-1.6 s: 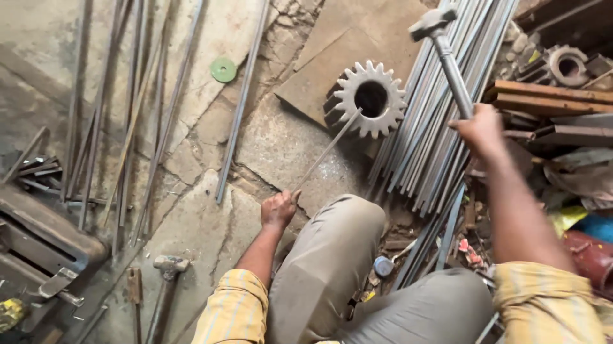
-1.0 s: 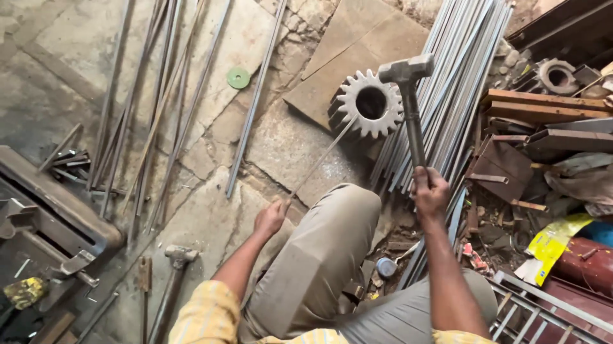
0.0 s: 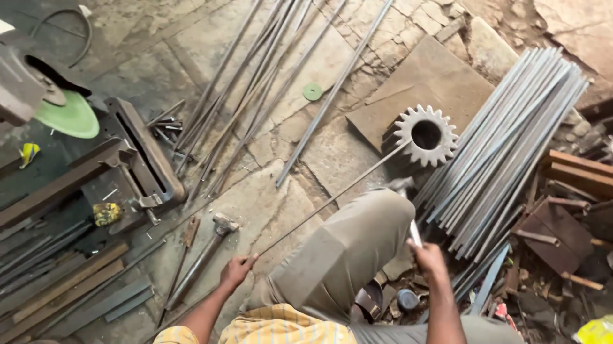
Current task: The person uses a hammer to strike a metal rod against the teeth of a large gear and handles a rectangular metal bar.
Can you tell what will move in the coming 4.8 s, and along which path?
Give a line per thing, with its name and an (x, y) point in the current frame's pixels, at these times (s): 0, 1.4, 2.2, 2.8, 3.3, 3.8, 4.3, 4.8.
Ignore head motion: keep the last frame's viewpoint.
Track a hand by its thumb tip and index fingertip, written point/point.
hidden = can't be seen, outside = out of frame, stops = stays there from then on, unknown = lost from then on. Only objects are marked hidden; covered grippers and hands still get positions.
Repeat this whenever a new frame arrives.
metal-handled hammer: (412, 222) (387, 204) (404, 238) (406, 234) (408, 244) (414, 234) (421, 224) (429, 214)
thin square metal rod: (302, 223) (276, 106) stops
thin square metal rod: (337, 88) (359, 56) (361, 78) (402, 142) (516, 196) (558, 168) (555, 160) (408, 154)
left hand: (260, 254)/(252, 266) (305, 156)/(296, 148) (296, 170)/(291, 173) (325, 186)/(325, 185) (489, 242)/(516, 223) (567, 232)/(593, 254) (575, 219)/(580, 255) (360, 196)/(352, 207)
right hand: (408, 241)/(410, 250) (404, 254)/(406, 261) (404, 251)/(410, 259) (408, 249)/(413, 252) (406, 251)/(413, 258) (424, 242)/(425, 230) (424, 241)/(419, 231) (429, 242)/(422, 246)

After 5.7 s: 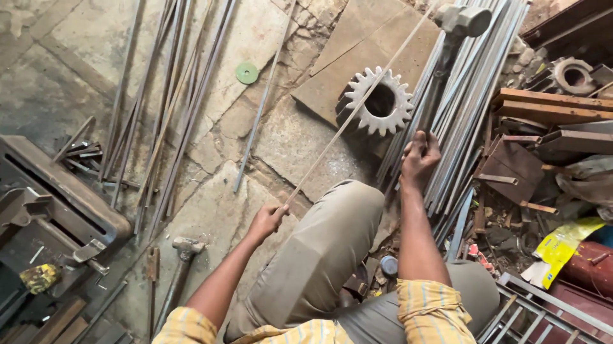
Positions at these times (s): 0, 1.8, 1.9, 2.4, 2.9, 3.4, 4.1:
metal-handled hammer: (438, 81) (395, 160) (396, 158) (430, 107) (422, 81) (403, 117) (396, 162)
thin square metal rod: (352, 115) (368, 114) (347, 129) (325, 137) (307, 167) (293, 187) (337, 141)
left hand: (287, 207)/(287, 216) (368, 132)/(364, 146) (336, 148)/(332, 162) (243, 239)/(241, 237) (219, 278)/(217, 277) (222, 288)/(212, 303) (308, 201)/(306, 200)
right hand: (419, 134)/(412, 140) (393, 190)/(386, 202) (394, 186)/(387, 201) (413, 156)/(401, 161) (416, 127)/(402, 139) (398, 140)/(398, 157) (401, 170)/(384, 186)

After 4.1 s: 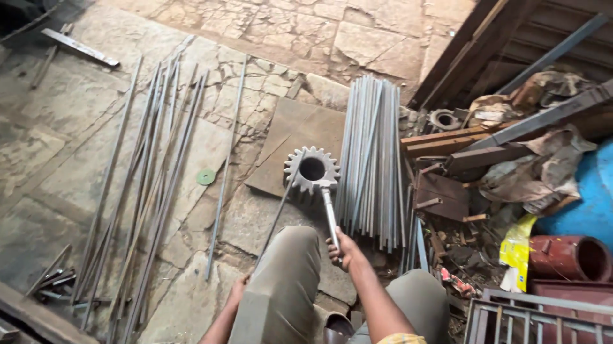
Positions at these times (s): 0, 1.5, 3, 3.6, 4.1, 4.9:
metal-handled hammer: (330, 216) (329, 210) (325, 216) (321, 164) (324, 200) (321, 207)
thin square metal rod: (278, 212) (359, 253) (255, 235) (265, 225) (254, 228) (335, 201)
left hand: (263, 272)/(263, 272) (355, 246)/(369, 229) (218, 315)/(216, 321) (215, 327)/(210, 329) (218, 316)/(214, 321) (331, 205)/(351, 215)
right hand: (336, 222)/(327, 239) (343, 223)/(333, 239) (332, 227)/(325, 244) (321, 199)/(323, 202) (330, 219)/(335, 228) (346, 229)/(336, 243)

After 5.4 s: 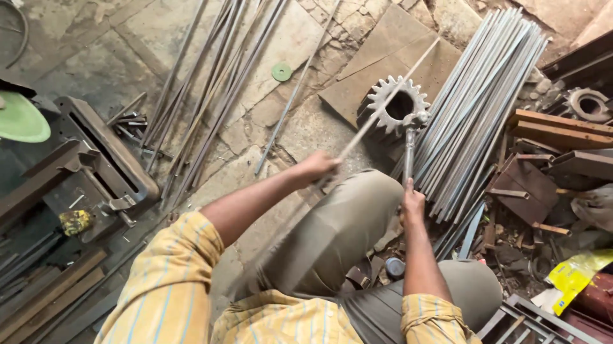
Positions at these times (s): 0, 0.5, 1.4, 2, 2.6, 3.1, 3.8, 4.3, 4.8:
metal-handled hammer: (410, 156) (448, 104) (414, 112) (409, 110) (406, 145) (405, 162) (467, 88) (443, 106) (372, 147)
thin square metal rod: (352, 143) (324, 148) (306, 166) (298, 174) (301, 181) (338, 155) (337, 164) stops
left hand: (341, 161)/(335, 173) (260, 207)/(256, 207) (207, 255)/(206, 252) (203, 264)/(201, 266) (218, 284)/(207, 281) (332, 167)/(327, 166) (329, 178)/(319, 179) (318, 183)/(313, 184) (325, 175)/(317, 177)
right hand: (408, 176)/(399, 193) (431, 153)/(416, 162) (417, 135)/(405, 153) (407, 131)/(404, 149) (403, 166)/(397, 182) (408, 164)/(401, 168) (466, 111)/(468, 111) (458, 128)/(454, 126) (396, 152)/(396, 139)

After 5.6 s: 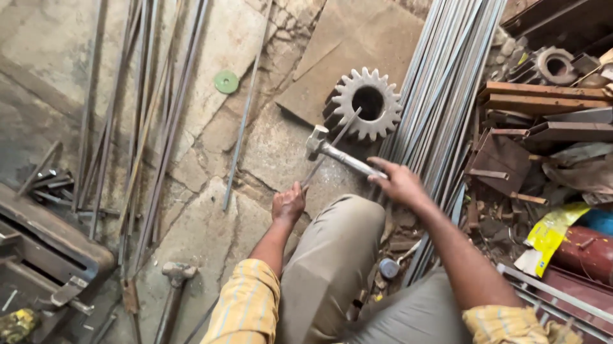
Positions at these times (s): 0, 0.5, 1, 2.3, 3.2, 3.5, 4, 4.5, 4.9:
metal-handled hammer: (347, 160) (417, 92) (369, 169) (369, 199) (367, 199) (369, 199) (378, 202) hidden hidden
thin square metal rod: (312, 172) (314, 169) (307, 174) (380, 197) (549, 247) (546, 240) (355, 177) (446, 198) (487, 167)
left hand: (306, 188)/(297, 192) (302, 188)/(294, 191) (299, 196)/(290, 194) (372, 209)/(383, 196) (559, 293)/(571, 334) (558, 285)/(570, 328) (344, 203)/(346, 216) (444, 197)/(458, 216) (479, 164)/(502, 188)
right hand: (371, 180)/(371, 161) (416, 123)/(421, 114) (375, 195)/(375, 186) (373, 206)/(371, 193) (374, 214)/(372, 203) (377, 215)/(375, 204) (373, 205)/(374, 199) (373, 210)/(376, 204) (376, 210)/(379, 207)

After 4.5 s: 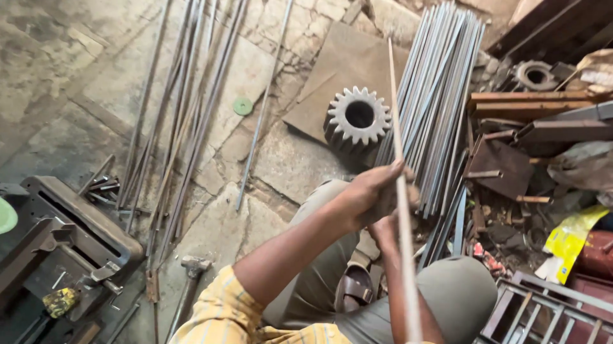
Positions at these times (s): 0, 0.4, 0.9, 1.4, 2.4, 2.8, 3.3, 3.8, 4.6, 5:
metal-handled hammer: hidden hidden hidden (386, 140) (369, 158) (367, 157) (366, 160) (368, 163) (360, 130) (365, 153)
thin square metal rod: (399, 162) (422, 129) (323, 163) (311, 153) (320, 150) (421, 129) (435, 125) (348, 151) (300, 177) (292, 165)
left hand: (397, 162)/(412, 178) (414, 126)/(438, 145) (319, 180)/(311, 197) (253, 254)/(248, 258) (309, 178)/(314, 185) (420, 169)/(450, 144) (446, 162)/(466, 187) (352, 151)/(356, 167) (228, 288)/(230, 297) (236, 274)/(235, 277)
right hand: (368, 210)/(372, 206) (370, 211)/(375, 209) (350, 209)/(342, 207) (384, 180)/(380, 181) (375, 179)/(380, 175) (375, 191)/(380, 181) (365, 189)/(367, 183) (372, 190)/(368, 202) (363, 154)/(362, 168) (366, 173)/(364, 190)

